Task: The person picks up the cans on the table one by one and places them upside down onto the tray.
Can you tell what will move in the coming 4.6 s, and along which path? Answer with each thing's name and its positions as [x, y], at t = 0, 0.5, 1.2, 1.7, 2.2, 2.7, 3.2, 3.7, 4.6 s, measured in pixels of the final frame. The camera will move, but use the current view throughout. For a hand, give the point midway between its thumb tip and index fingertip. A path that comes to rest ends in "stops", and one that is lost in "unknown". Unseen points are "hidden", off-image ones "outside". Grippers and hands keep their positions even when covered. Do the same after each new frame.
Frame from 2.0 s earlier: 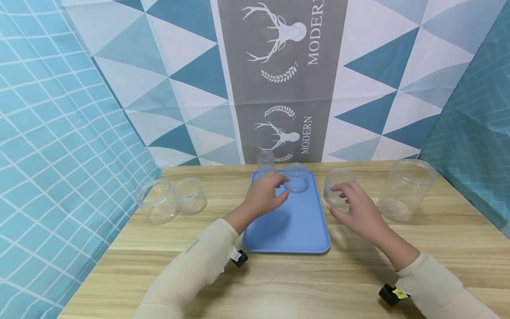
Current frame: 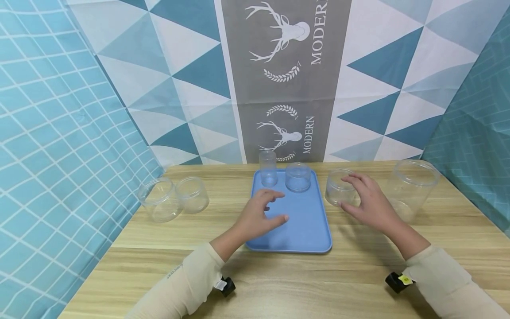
left hand: [282, 208] [289, 208] [298, 203] [306, 195] [310, 192] [309, 185] [303, 181] [301, 180] [295, 178]
right hand: [339, 192] [336, 189] [332, 182] [330, 183] [331, 183] [332, 183] [333, 182] [338, 181] [345, 184]

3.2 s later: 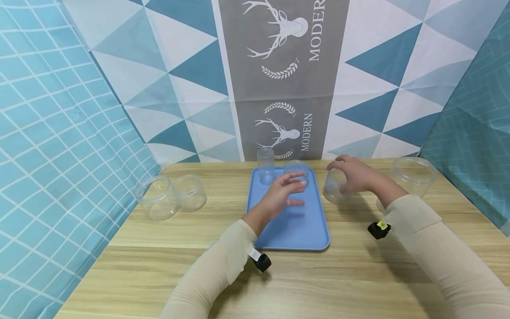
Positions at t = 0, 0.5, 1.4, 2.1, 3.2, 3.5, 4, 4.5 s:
medium clear plastic jar: [339, 184] [341, 184] [343, 185] [341, 192] [320, 194] [313, 195] [305, 199] [300, 202]
left hand: [301, 179] [299, 178] [293, 176] [286, 180] [280, 190] [280, 190] [279, 188] [282, 194]
right hand: [331, 180] [336, 179] [343, 182] [343, 189] [328, 190] [322, 193] [315, 197] [306, 202]

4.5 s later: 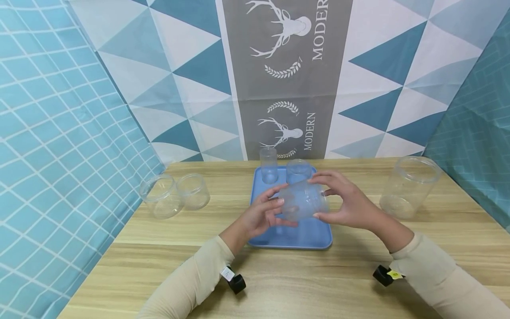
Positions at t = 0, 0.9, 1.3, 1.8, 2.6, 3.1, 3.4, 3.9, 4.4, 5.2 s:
medium clear plastic jar: [303, 200] [294, 195] [285, 190] [278, 187] [275, 185] [272, 184] [272, 186] [274, 188] stops
left hand: [285, 193] [274, 188] [266, 182] [260, 180] [260, 178] [264, 176] [266, 177] [270, 180] [272, 185] [276, 183]
right hand: [309, 200] [319, 195] [327, 194] [326, 198] [321, 206] stops

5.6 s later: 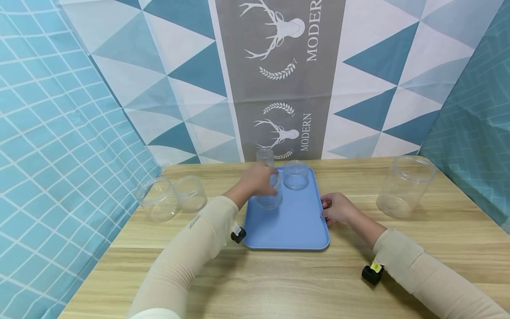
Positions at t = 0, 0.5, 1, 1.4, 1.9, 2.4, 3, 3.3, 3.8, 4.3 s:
left hand: [272, 183] [272, 182] [274, 181] [281, 185] [293, 194] [304, 198] [316, 201] [321, 201] [326, 201] [328, 199]
right hand: [318, 210] [319, 210] [319, 210] [323, 205] [336, 199] [349, 196] [377, 182] [383, 180] [392, 175] [398, 172]

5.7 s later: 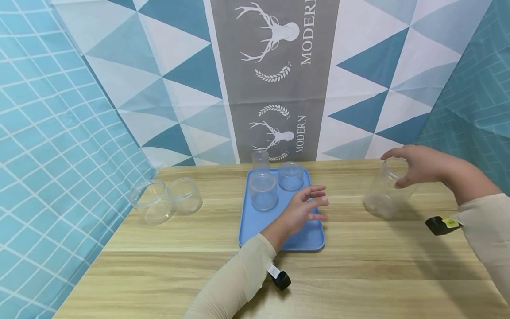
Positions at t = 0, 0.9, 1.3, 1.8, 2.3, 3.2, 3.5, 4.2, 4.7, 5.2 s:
large tall clear plastic jar: [392, 187] [380, 189] [370, 190] [360, 190] [352, 192] [336, 196] [327, 199] [318, 197] [317, 194] [314, 192]
left hand: [324, 194] [317, 190] [310, 186] [302, 185] [296, 189] [285, 195] [286, 195] [291, 195] [288, 191] [282, 189]
right hand: [387, 175] [382, 176] [384, 176] [381, 178] [377, 180] [360, 185] [351, 187] [341, 188] [341, 188] [354, 175]

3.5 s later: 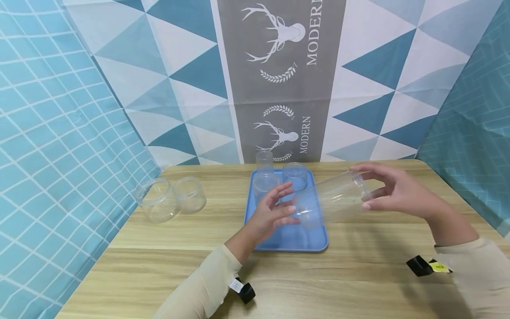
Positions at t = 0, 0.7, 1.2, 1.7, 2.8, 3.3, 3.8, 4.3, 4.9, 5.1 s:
large tall clear plastic jar: [331, 199] [322, 197] [321, 194] [318, 193] [306, 187] [298, 180] [293, 170] [292, 171] [295, 173] [297, 176]
left hand: [291, 195] [295, 195] [292, 191] [286, 189] [272, 178] [267, 166] [264, 152] [267, 150] [282, 156] [288, 159]
right hand: [355, 188] [345, 189] [346, 189] [358, 176] [336, 202] [321, 213] [320, 218] stops

